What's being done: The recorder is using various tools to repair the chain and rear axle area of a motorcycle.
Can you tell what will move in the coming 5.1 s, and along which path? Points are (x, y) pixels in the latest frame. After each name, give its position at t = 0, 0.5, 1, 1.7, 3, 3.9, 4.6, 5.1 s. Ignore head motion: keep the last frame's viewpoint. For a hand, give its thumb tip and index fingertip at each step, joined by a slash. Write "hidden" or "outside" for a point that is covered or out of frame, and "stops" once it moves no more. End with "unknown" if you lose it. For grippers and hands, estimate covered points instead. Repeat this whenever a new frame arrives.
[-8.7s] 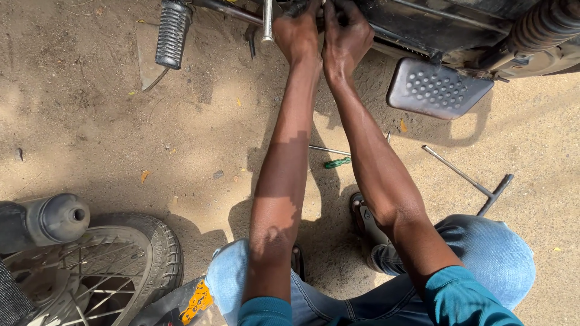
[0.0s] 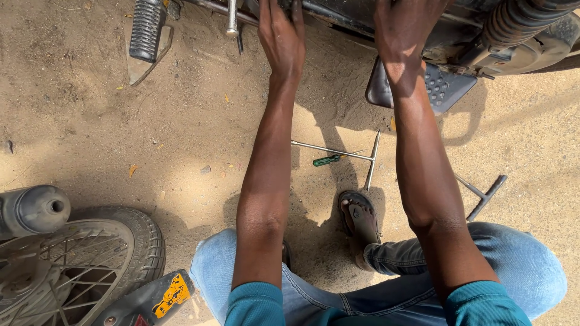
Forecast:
long silver T-handle socket wrench: (344, 153) (344, 153) (337, 163) (287, 119) (264, 110) (256, 109) (247, 96) (232, 95)
left hand: (292, 2)/outside outside outside (292, 29)/(279, 5) (297, 28)/(281, 13) (290, 34)/(269, 11) (273, 74)/(271, 79) (274, 65)/(266, 60)

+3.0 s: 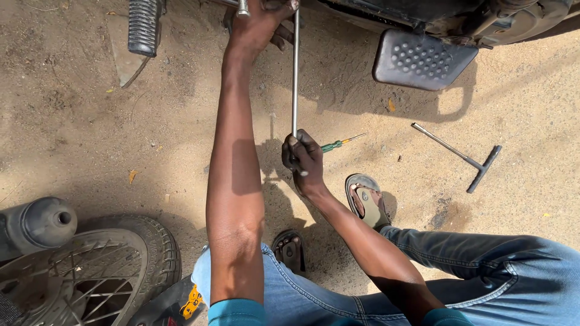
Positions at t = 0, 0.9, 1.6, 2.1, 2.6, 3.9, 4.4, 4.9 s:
long silver T-handle socket wrench: (295, 91) (284, 91) (280, 75) (257, 77) (252, 70) (271, 84) (295, 88) (341, 75)
left hand: (292, 8)/outside (285, 15)/outside (269, 59)/(267, 65) (270, 50)/(259, 45) (274, 39)/(251, 13) (272, 44)/(252, 33) (199, 116)/(138, 117) (282, 160)/(252, 157)
right hand: (289, 138)/(286, 148) (278, 128)/(275, 129) (276, 117)/(272, 108) (263, 111)/(262, 106) (263, 107)/(265, 101) (266, 98)/(265, 94) (269, 91)/(264, 88) (268, 84)/(258, 80)

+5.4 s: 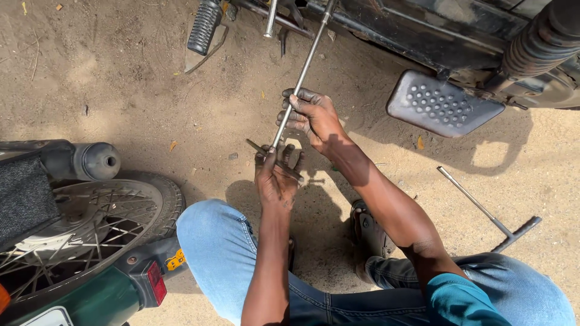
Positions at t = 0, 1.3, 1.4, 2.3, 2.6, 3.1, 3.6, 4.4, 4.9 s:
long silver T-handle socket wrench: (299, 85) (295, 91) (293, 90) (307, 86) (309, 86) (309, 85) (315, 85) (306, 91) (307, 89)
left hand: (269, 150)/(268, 144) (257, 150)/(259, 154) (259, 153)/(262, 153) (240, 141)/(267, 151) (269, 163)/(287, 168) (253, 146)/(281, 162) (299, 159)/(306, 164) (266, 138)/(283, 140) (274, 144)/(282, 148)
right hand: (291, 98)/(285, 96) (289, 97)/(280, 88) (286, 99)/(279, 91) (284, 136)/(282, 153) (283, 142)/(285, 152) (298, 130)/(291, 149) (291, 131)/(285, 145) (306, 103)/(295, 109) (299, 97)/(298, 115)

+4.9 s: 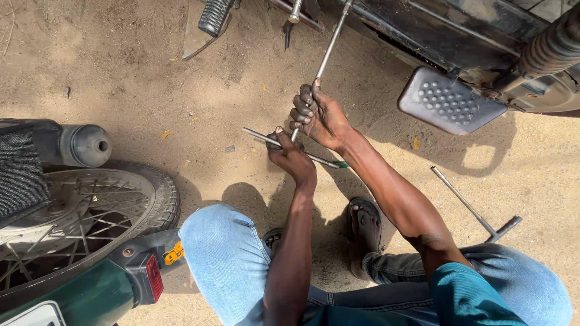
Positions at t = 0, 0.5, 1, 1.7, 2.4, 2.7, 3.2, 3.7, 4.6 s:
long silver T-handle socket wrench: (319, 76) (320, 72) (308, 72) (321, 76) (320, 80) (320, 78) (323, 80) (315, 81) (465, 216)
left hand: (281, 133)/(289, 137) (265, 125)/(280, 129) (258, 130)/(259, 128) (266, 139)/(283, 147) (284, 135)/(289, 142) (281, 159)/(286, 146) (276, 145)/(298, 147) (267, 147)/(285, 149) (381, 159)/(386, 160)
right hand: (312, 84)/(311, 102) (317, 82)/(311, 99) (302, 79)/(289, 92) (318, 83)/(302, 99) (319, 84)/(311, 105) (311, 88)/(300, 92) (326, 81)/(316, 105) (307, 86)/(297, 100) (463, 224)/(467, 222)

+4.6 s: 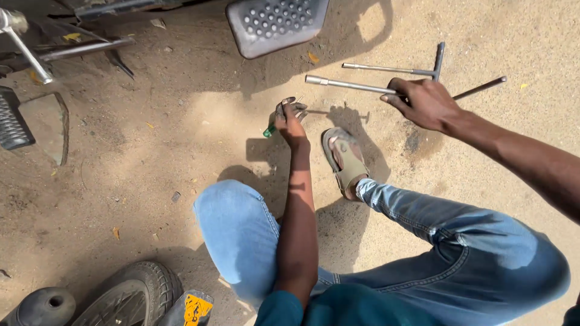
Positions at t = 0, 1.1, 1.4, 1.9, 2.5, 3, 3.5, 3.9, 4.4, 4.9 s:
long silver T-handle socket wrench: (385, 91) (398, 118) (404, 98) (402, 87) (400, 83) (384, 67) (370, 59) (367, 56) (370, 59) (366, 64)
small dark bolt: hidden hidden (350, 38) (344, 24) (356, 6) hidden hidden hidden hidden hidden
left hand: (288, 101)/(294, 98) (337, 82)/(333, 75) (346, 28)/(341, 21) (334, 31)/(328, 28) (352, 26)/(350, 20) outside/(340, 4) outside outside outside (346, 4)/outside
right hand: (387, 100)/(394, 93) (405, 129)/(401, 131) (412, 106)/(407, 105) (409, 96)/(405, 96) (406, 93)/(401, 98) (392, 68)/(379, 74) (376, 61)/(362, 69) stops

